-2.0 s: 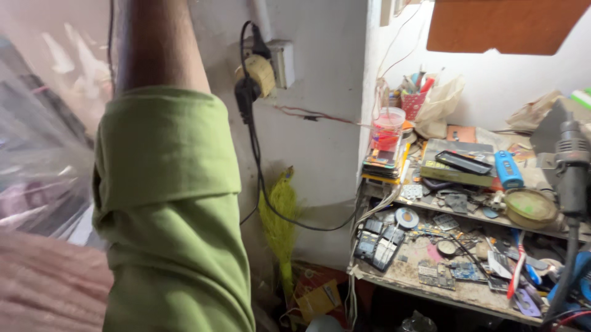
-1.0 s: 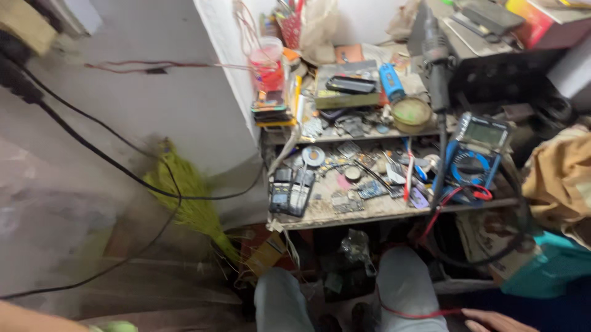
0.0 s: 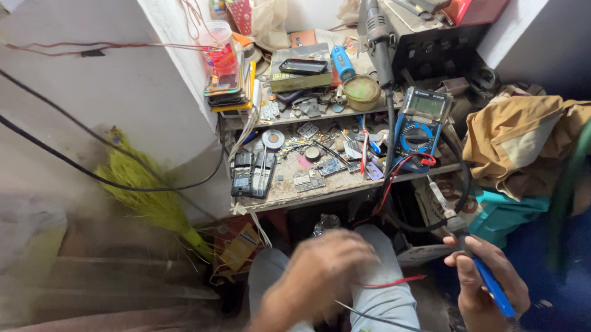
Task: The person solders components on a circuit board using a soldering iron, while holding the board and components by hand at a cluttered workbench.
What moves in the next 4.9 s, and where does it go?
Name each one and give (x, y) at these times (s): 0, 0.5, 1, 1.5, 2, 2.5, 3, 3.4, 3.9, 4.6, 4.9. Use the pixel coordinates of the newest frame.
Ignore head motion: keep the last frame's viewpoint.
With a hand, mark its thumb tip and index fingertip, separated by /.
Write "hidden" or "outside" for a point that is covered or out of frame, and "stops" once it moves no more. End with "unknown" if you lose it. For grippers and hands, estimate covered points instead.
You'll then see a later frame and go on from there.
blue-handled soldering iron: (473, 258) (463, 249) (387, 209) (374, 206) (373, 206) (373, 206) (371, 207) (370, 207) (369, 205) stops
small gray-green phone circuit board: (308, 180) (309, 178) (309, 176) (300, 175) stops
left hand: (354, 271)/(365, 261) (331, 165)/(333, 152) (303, 188)/(300, 173) (299, 190)/(298, 163) stops
right hand: (462, 259)/(469, 243) (457, 256)/(462, 233) (372, 204)/(371, 195) (360, 208)/(360, 193) (360, 210)/(360, 195) (360, 209)/(359, 195) (357, 210)/(357, 195) (356, 209)/(355, 194) (356, 207)/(355, 194) (357, 205)/(355, 191) (357, 202)/(355, 190)

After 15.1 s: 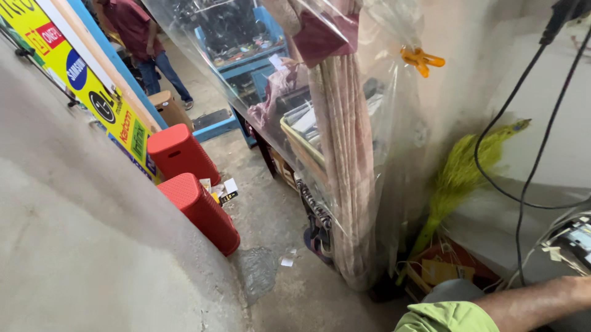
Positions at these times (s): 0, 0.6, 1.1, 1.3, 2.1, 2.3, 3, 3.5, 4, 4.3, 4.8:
small gray-green phone circuit board: hidden hidden hidden (536, 227) outside outside outside stops

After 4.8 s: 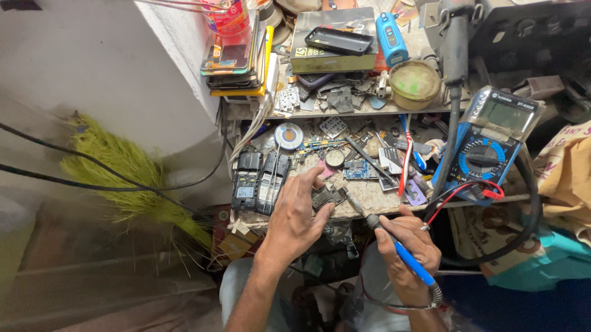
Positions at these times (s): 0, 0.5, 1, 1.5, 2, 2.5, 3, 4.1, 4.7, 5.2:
blue-handled soldering iron: (393, 243) (393, 245) (394, 246) (396, 244) (394, 243) (395, 242) (395, 243) (397, 240) (403, 244) (428, 237)
left hand: (331, 206)/(321, 165) (332, 208)/(322, 167) (331, 209)/(321, 168) (331, 209)/(321, 168) (330, 208)/(320, 168) (331, 207)/(321, 166) (331, 208)/(321, 167) (331, 207)/(321, 166) (331, 206)/(321, 168) (325, 204)/(316, 191)
right hand: (376, 232)/(382, 218) (376, 233)/(381, 220) (376, 233)/(382, 220) (379, 230)/(384, 219) (378, 230)/(383, 217) (378, 230)/(384, 217) (376, 232)/(382, 217) (381, 228)/(386, 216) (387, 230)/(390, 218) (411, 225)/(413, 211)

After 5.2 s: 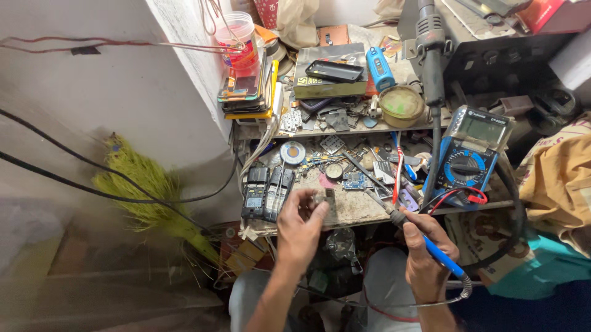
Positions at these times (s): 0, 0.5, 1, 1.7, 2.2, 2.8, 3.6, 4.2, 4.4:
blue-handled soldering iron: (420, 236) (387, 239) stops
small gray-green phone circuit board: (319, 205) (336, 221) stops
left hand: (326, 208)/(317, 196) (331, 224)/(323, 217) (328, 229)/(323, 226) stops
right hand: (405, 226)/(406, 213) (372, 228)/(371, 221) (368, 233)/(368, 226) stops

